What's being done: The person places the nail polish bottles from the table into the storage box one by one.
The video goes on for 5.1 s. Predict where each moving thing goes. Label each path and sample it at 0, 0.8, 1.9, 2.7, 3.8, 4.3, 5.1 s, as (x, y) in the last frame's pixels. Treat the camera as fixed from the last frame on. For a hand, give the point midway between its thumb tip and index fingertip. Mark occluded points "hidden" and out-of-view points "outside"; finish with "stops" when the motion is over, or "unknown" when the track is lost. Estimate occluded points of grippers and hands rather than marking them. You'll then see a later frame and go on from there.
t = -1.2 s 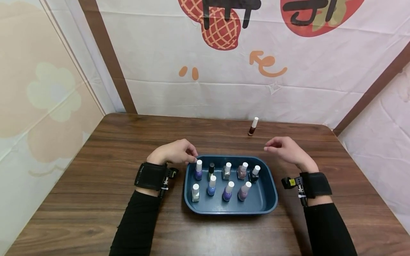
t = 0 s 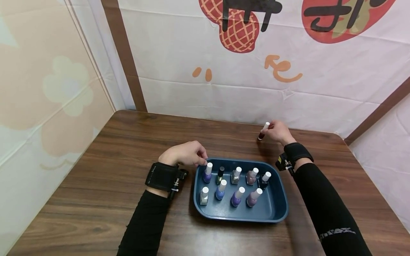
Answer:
dark red nail polish bottle with white cap: (263, 132) (264, 132) (270, 131) (278, 148) (276, 188) (272, 194) (272, 196)
right hand: (256, 130) (256, 132) (260, 132) (267, 151) (265, 189) (261, 194) (261, 196)

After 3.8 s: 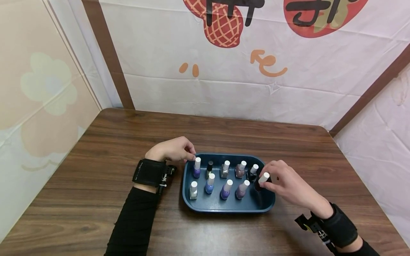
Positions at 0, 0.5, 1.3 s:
dark red nail polish bottle with white cap: (262, 181) (258, 187) (259, 189)

